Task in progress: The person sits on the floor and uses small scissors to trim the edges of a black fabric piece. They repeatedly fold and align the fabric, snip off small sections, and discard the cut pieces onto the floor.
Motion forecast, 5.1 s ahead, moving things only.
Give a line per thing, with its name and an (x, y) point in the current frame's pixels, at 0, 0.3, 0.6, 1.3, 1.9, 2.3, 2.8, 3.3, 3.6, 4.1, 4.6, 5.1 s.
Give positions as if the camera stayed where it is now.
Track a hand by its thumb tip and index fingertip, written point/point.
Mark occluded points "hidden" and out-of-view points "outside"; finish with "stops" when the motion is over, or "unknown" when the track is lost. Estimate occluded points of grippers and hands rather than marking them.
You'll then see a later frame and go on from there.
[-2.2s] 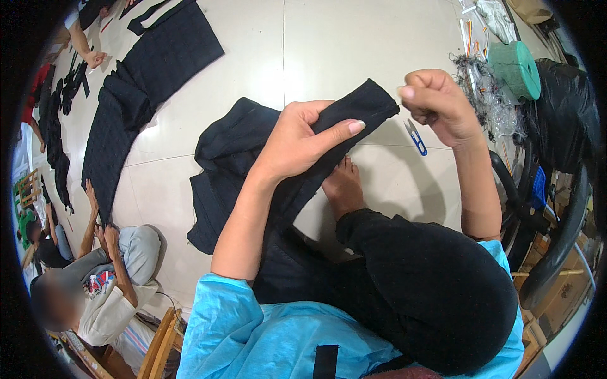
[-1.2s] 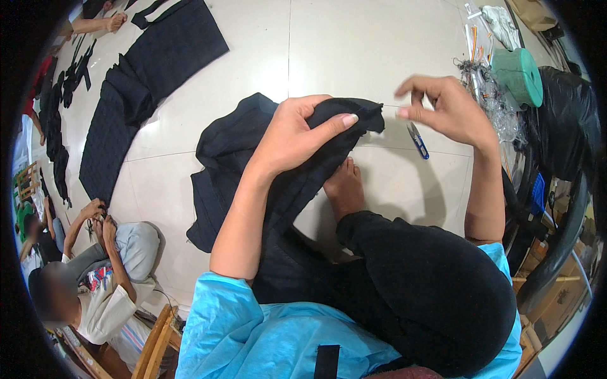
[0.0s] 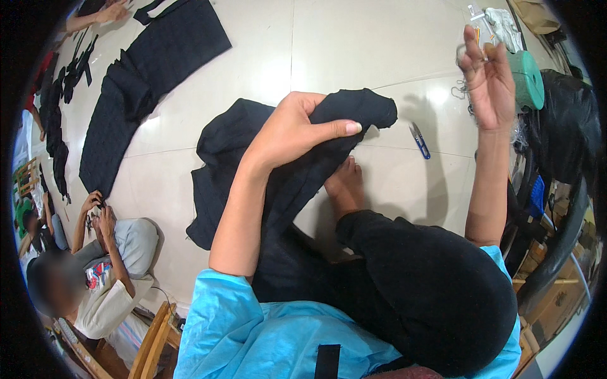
left hand: (356, 131)/(344, 124) (337, 125)/(327, 119) (331, 144)/(321, 133) (345, 132)/(330, 127) (327, 137)/(317, 126) (330, 131)/(320, 124) (321, 120)/(315, 112) (295, 127)/(280, 116) (356, 114)/(348, 87) (348, 103)/(347, 102) (292, 101)/(278, 95) (304, 103)/(291, 102)
right hand: (494, 38)/(487, 43) (413, 100)/(426, 99) (437, 75)/(465, 98) (527, 61)/(528, 73) (435, 89)/(459, 92) (473, 57)/(491, 74) (534, 73)/(524, 69) (407, 76)/(403, 72) (365, 92)/(349, 84) (371, 101)/(361, 79) (504, 81)/(505, 73) (419, 138)/(428, 130)

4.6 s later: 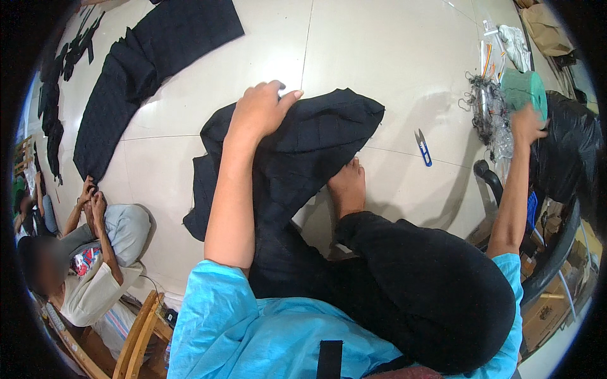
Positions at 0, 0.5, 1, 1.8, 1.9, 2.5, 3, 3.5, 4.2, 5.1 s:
black fabric piece: (283, 172) (278, 174) (288, 179) (291, 190) (290, 189) (296, 192) (292, 181) (286, 187) (284, 184) (284, 180)
small blue thread snips: (423, 149) (418, 143) (416, 145) (372, 158) (370, 158) (375, 155) (404, 138) (407, 132) (411, 125) (411, 125)
left hand: (292, 98)/(278, 91) (305, 101)/(291, 99) (334, 92)/(336, 100) (353, 102)/(348, 98) (353, 103)/(348, 99) (355, 105)/(353, 99) (344, 101)/(344, 98) (347, 155)/(362, 103) (343, 118)/(344, 113) (322, 89)/(323, 85)
right hand: (503, 92)/(505, 84) (416, 142)/(424, 134) (404, 125)/(397, 125) (368, 126)/(353, 147) (368, 126)/(354, 147) (369, 122)/(362, 143) (399, 117)/(389, 123) (391, 100)/(373, 100) (347, 135)/(347, 135) (363, 115)/(355, 115)

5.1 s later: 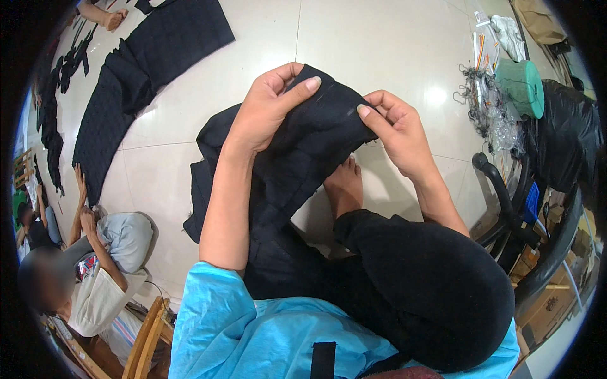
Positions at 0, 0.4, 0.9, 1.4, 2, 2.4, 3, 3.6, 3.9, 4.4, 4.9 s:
small blue thread snips: (411, 118) (411, 118) (411, 118) (411, 118) (416, 123) (372, 128) (364, 133) stops
left hand: (321, 83)/(323, 79) (339, 107)/(338, 89) (340, 86)/(341, 86) (341, 102)/(337, 98) (321, 81)/(321, 75) (330, 82)/(325, 69) (339, 92)/(326, 65) (338, 96)/(330, 69) (338, 95)/(331, 67) (338, 96)/(330, 67) (349, 97)/(337, 69)
right hand: (362, 108)/(355, 109) (383, 90)/(378, 92) (383, 96)/(378, 100) (404, 81)/(399, 82) (411, 127)/(415, 124) (374, 116)/(355, 124) (377, 106)/(351, 136) (376, 102)/(352, 134) (378, 103)/(354, 133) (376, 103)/(354, 134) (373, 104)/(355, 132)

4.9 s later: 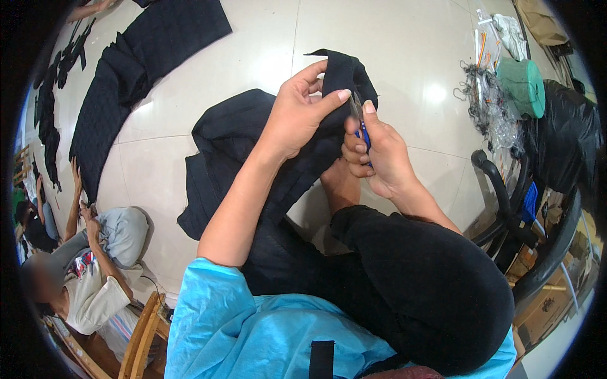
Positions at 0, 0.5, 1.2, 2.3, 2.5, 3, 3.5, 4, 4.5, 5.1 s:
small blue thread snips: (362, 129) (365, 126) (407, 117) (425, 115) stops
left hand: (346, 93)/(334, 65) (351, 96)/(339, 68) (341, 92)/(333, 68) (345, 102)/(341, 82) (348, 114)/(353, 93) (350, 90)/(346, 93) (343, 79)/(343, 82) (345, 88)/(342, 84) (353, 88)/(349, 91) (357, 93)/(349, 97)
right hand: (370, 101)/(352, 131) (369, 102)/(356, 131) (406, 116)/(420, 111) (334, 133)/(349, 123) (370, 90)/(368, 80) (357, 107)/(361, 108) (367, 101)/(364, 103) (368, 109)/(367, 94) (365, 106)/(363, 100) (366, 103)/(364, 104)

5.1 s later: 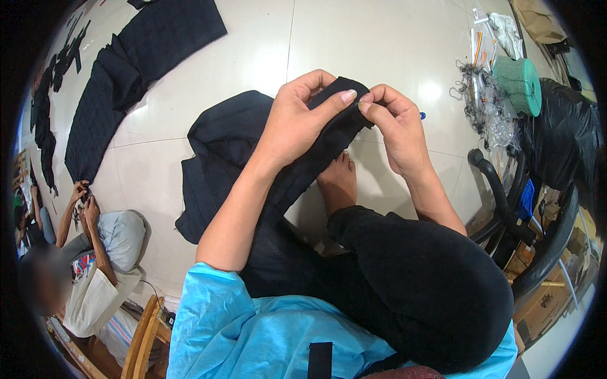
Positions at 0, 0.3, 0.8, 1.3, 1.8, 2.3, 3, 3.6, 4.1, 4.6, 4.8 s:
left hand: (354, 94)/(346, 98) (356, 95)/(349, 98) (360, 99)/(349, 94) (358, 103)/(350, 102) (357, 102)/(351, 98) (360, 111)/(355, 105) (356, 99)/(354, 95) (355, 87)/(349, 91) (359, 95)/(353, 97) (361, 100)/(353, 98) (361, 102)/(353, 104)
right hand: (363, 104)/(361, 105) (365, 106)/(364, 107) (370, 107)/(365, 105) (365, 111)/(364, 113) (373, 103)/(367, 105) (379, 98)/(374, 98) (356, 114)/(357, 109) (363, 110)/(361, 113) (367, 105)/(364, 107) (367, 114)/(364, 114) (370, 112)/(366, 113)

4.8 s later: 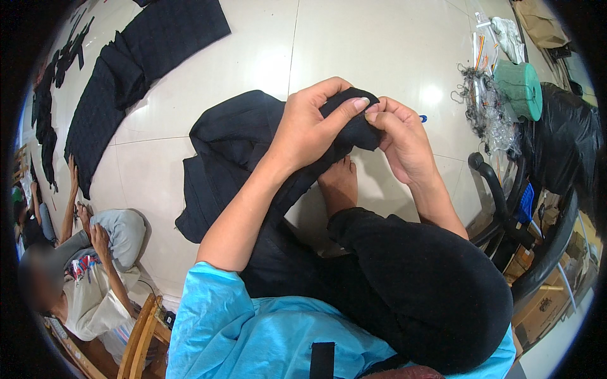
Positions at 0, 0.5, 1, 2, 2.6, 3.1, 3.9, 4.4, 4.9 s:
black fabric piece: (289, 188) (290, 187) (291, 186) (292, 190) (271, 172) (291, 186) (290, 184) (289, 181) (282, 176)
left hand: (363, 104)/(356, 105) (362, 105)/(352, 103) (359, 96)/(349, 96) (363, 104)/(354, 102) (355, 98)/(339, 112) (371, 116)/(365, 107) (362, 114)/(350, 98) (354, 116)/(337, 107) (346, 132)/(336, 125)
right hand: (372, 114)/(369, 115) (375, 113)/(372, 114) (388, 96)/(383, 93) (369, 113)/(365, 116) (366, 122)/(370, 118) (387, 100)/(381, 102) (393, 96)/(383, 97) (391, 87)/(388, 91) (405, 81)/(405, 84)

